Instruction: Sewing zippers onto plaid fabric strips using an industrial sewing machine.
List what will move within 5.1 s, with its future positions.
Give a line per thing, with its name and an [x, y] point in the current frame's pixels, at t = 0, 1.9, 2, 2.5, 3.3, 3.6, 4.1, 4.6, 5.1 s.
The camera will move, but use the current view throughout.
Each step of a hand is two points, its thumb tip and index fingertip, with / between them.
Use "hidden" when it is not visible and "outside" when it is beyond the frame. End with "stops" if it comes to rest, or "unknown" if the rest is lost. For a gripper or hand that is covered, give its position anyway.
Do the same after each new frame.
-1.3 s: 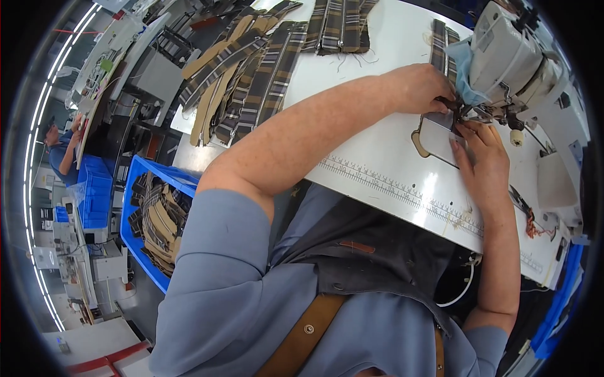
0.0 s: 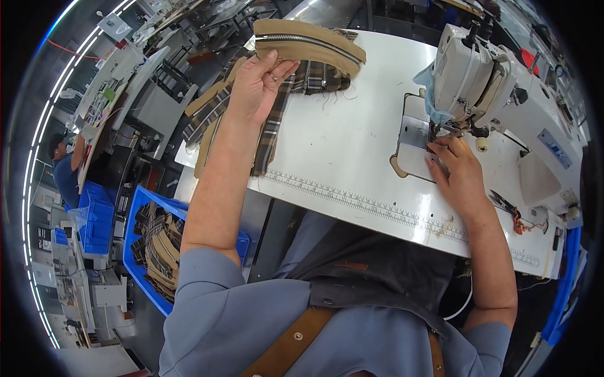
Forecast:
plaid zipper strip with tan lining: [310, 45] [368, 202] [377, 207] [373, 217] [406, 208] [428, 212] [434, 216] [435, 221] [434, 222]
black thread snips on orange cord: [503, 203] [503, 203] [503, 203] [507, 204] [456, 229] [468, 239] [477, 241] stops
left hand: [270, 53]/[284, 47] [273, 192]/[317, 178] [358, 238]/[369, 205] [383, 216]/[385, 198] [413, 186]/[415, 175] [438, 198]/[439, 185] [444, 208]/[445, 190] [444, 212]/[446, 196] [446, 214]/[446, 194]
right hand: [433, 162]/[432, 148] [393, 189]/[370, 195] [387, 200]/[375, 203] [505, 211]/[511, 197] [449, 228]/[447, 207] [450, 231]/[452, 209] [456, 228]/[457, 208] [453, 228]/[454, 204] [454, 222]/[454, 206]

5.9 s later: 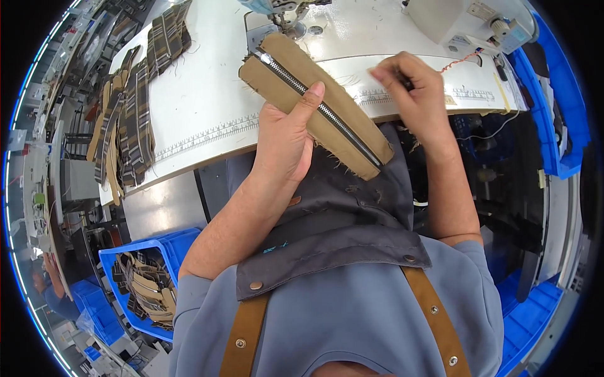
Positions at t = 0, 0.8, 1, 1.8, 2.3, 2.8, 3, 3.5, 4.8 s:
plaid zipper strip with tan lining: [316, 104] [319, 102] [319, 101] [278, 108] [251, 104] [237, 100] [237, 87] [240, 108] [246, 124]
black thread snips on orange cord: [404, 80] hidden hidden [401, 44] [444, 49] [452, 51] stops
left hand: [314, 85]/[315, 76] [329, 91]/[329, 79] [333, 89]/[336, 77] [221, 65]/[256, 43] [184, 77]/[204, 53] [173, 87]/[196, 57] [178, 84]/[217, 53] [184, 77]/[186, 67] [195, 77]/[180, 75]
right hand: [372, 74]/[379, 68] [331, 68]/[330, 61] [360, 46]/[357, 44] [399, 45]/[398, 33] [458, 56]/[457, 42] [298, 132]/[279, 106] [301, 129]/[288, 104] [320, 120]/[295, 125] [326, 142]/[306, 161]

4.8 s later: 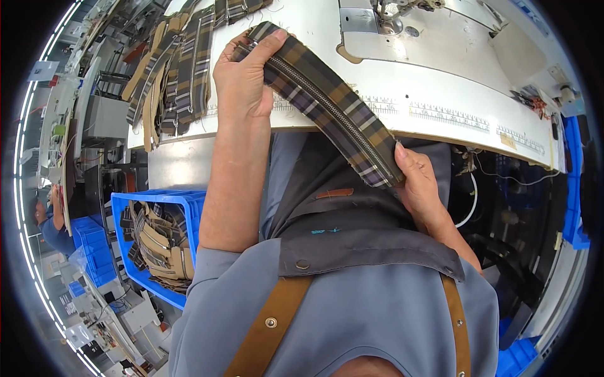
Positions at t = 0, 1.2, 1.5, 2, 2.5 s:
plaid zipper strip with tan lining: [326, 102] outside hidden hidden hidden
stack of plaid zipper strips: [241, 8] [241, 8] outside outside outside
left hand: [283, 35]/[261, 29] outside/[220, 0] outside outside outside
right hand: [400, 145]/[373, 158] [418, 107]/[411, 95] [418, 108]/[412, 94] [402, 101]/[397, 85] [255, 41]/outside

